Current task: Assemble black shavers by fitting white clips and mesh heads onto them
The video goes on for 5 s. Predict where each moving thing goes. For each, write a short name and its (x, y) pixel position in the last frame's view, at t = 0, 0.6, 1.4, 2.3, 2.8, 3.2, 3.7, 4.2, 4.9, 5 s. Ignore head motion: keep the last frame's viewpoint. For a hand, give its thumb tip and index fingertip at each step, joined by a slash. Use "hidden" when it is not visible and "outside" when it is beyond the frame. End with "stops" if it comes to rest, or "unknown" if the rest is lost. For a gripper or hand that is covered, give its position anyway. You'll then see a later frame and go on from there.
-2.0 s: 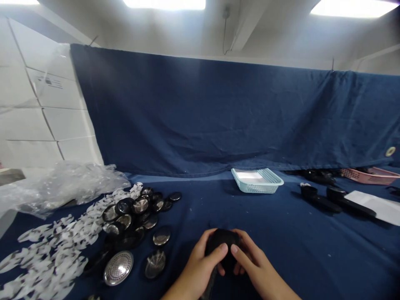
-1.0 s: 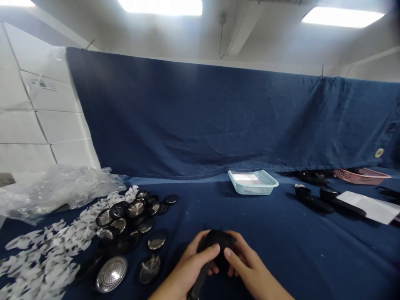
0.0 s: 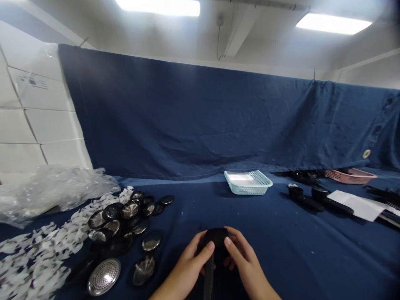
right hand: (227, 238)/(223, 230) (225, 238)/(220, 234) (224, 238)/(219, 235) (224, 238)/(220, 236) (223, 236)/(217, 235) (224, 235)/(218, 233) (224, 236)/(219, 234) (223, 237)/(218, 234) (223, 242)/(219, 233) (222, 244)/(220, 232)

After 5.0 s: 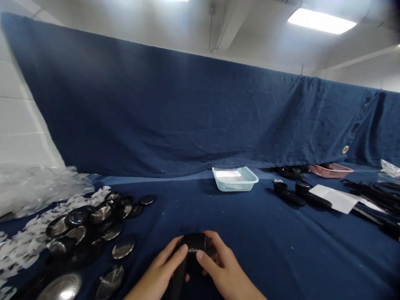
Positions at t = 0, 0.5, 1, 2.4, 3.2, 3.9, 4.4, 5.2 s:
black shaver with mesh head: (189, 254) (190, 255) (190, 254) (219, 222) (196, 246) (195, 249) (192, 254) (193, 248)
left hand: (188, 243)/(193, 238) (189, 244)/(193, 237) (189, 243)/(192, 236) (181, 237)/(168, 279) (186, 258)/(178, 276) (185, 259)/(171, 272) (190, 269)/(178, 287) (188, 246)/(172, 265)
right hand: (199, 250)/(200, 235) (199, 251)/(198, 237) (200, 250)/(199, 236) (235, 217)/(229, 229) (212, 227)/(214, 231) (211, 228)/(213, 231) (208, 235)/(211, 233) (211, 229)/(211, 233)

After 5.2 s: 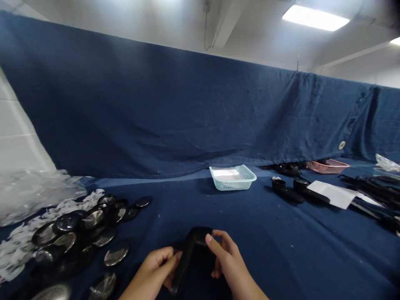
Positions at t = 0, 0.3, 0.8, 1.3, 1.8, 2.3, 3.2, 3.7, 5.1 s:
black shaver with mesh head: (190, 252) (189, 252) (196, 259) (202, 264) (200, 263) (201, 264) (196, 255) (193, 257) (184, 256)
left hand: (184, 250)/(168, 271) (185, 250)/(179, 273) (190, 255)/(179, 279) (197, 273)/(194, 296) (200, 278)/(204, 286) (200, 277)/(202, 290) (187, 258)/(188, 259) (185, 250)/(185, 254) (181, 244)/(182, 250)
right hand: (208, 231)/(209, 235) (209, 231)/(209, 237) (212, 230)/(206, 242) (210, 229)/(207, 247) (208, 232)/(205, 250) (207, 232)/(204, 249) (210, 232)/(210, 235) (208, 232)/(207, 240) (205, 238)/(206, 239)

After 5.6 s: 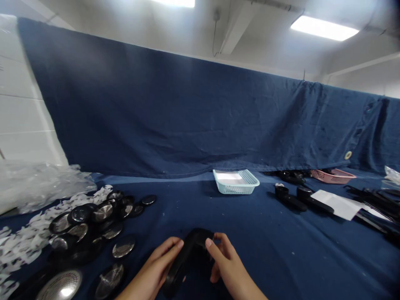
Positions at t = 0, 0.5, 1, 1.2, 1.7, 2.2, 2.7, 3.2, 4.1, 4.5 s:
black shaver with mesh head: (188, 253) (188, 253) (189, 253) (189, 252) (189, 252) (195, 238) stops
left hand: (186, 241)/(187, 249) (186, 241)/(187, 249) (186, 241)/(187, 248) (186, 241)/(187, 248) (186, 241)/(187, 248) (190, 249)/(193, 236) (188, 247)/(190, 232) (189, 245)/(193, 235) (187, 242)/(193, 238) (191, 259)/(188, 230)
right hand: (208, 235)/(208, 240) (208, 236)/(208, 241) (208, 236)/(208, 238) (208, 236)/(207, 240) (208, 235)/(208, 239) (214, 231)/(216, 228) (210, 240)/(214, 227) (209, 241)/(215, 228) (207, 249)/(212, 224) (214, 239)/(216, 222)

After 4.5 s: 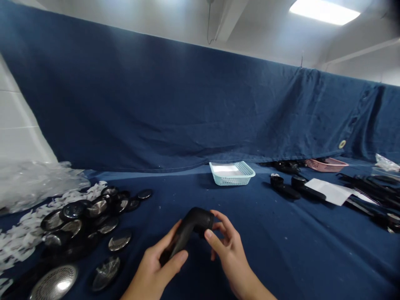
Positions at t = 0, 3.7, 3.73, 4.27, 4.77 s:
black shaver with mesh head: (188, 229) (199, 258) stops
left hand: (185, 249)/(182, 222) (190, 287)/(193, 237) (189, 286)/(192, 237) (187, 290)/(190, 237) (187, 295)/(194, 234)
right hand: (207, 229)/(211, 213) (222, 223)/(204, 241) (221, 223)/(203, 242) (216, 223)/(207, 252) (217, 221)/(206, 239)

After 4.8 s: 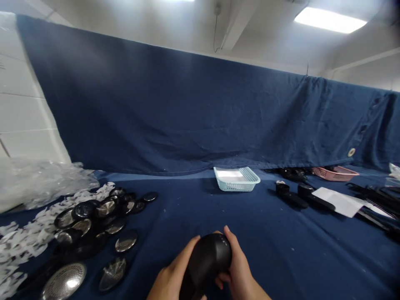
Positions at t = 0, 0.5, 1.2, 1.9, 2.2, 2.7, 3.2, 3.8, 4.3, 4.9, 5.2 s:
black shaver with mesh head: (205, 262) (202, 262) (196, 265) (200, 269) (198, 271) (200, 255) (209, 267) (208, 269) (207, 269) (206, 269) (205, 266)
left hand: (192, 299)/(200, 238) (196, 299)/(200, 237) (188, 247)/outside unknown
right hand: (223, 226)/(211, 244) (221, 227)/(215, 264) (204, 249)/(210, 216) (204, 276)/(208, 237) (202, 270)/(208, 238) (208, 241)/(209, 228) (230, 222)/(210, 227) (232, 218)/(204, 221) (240, 220)/(215, 216) stops

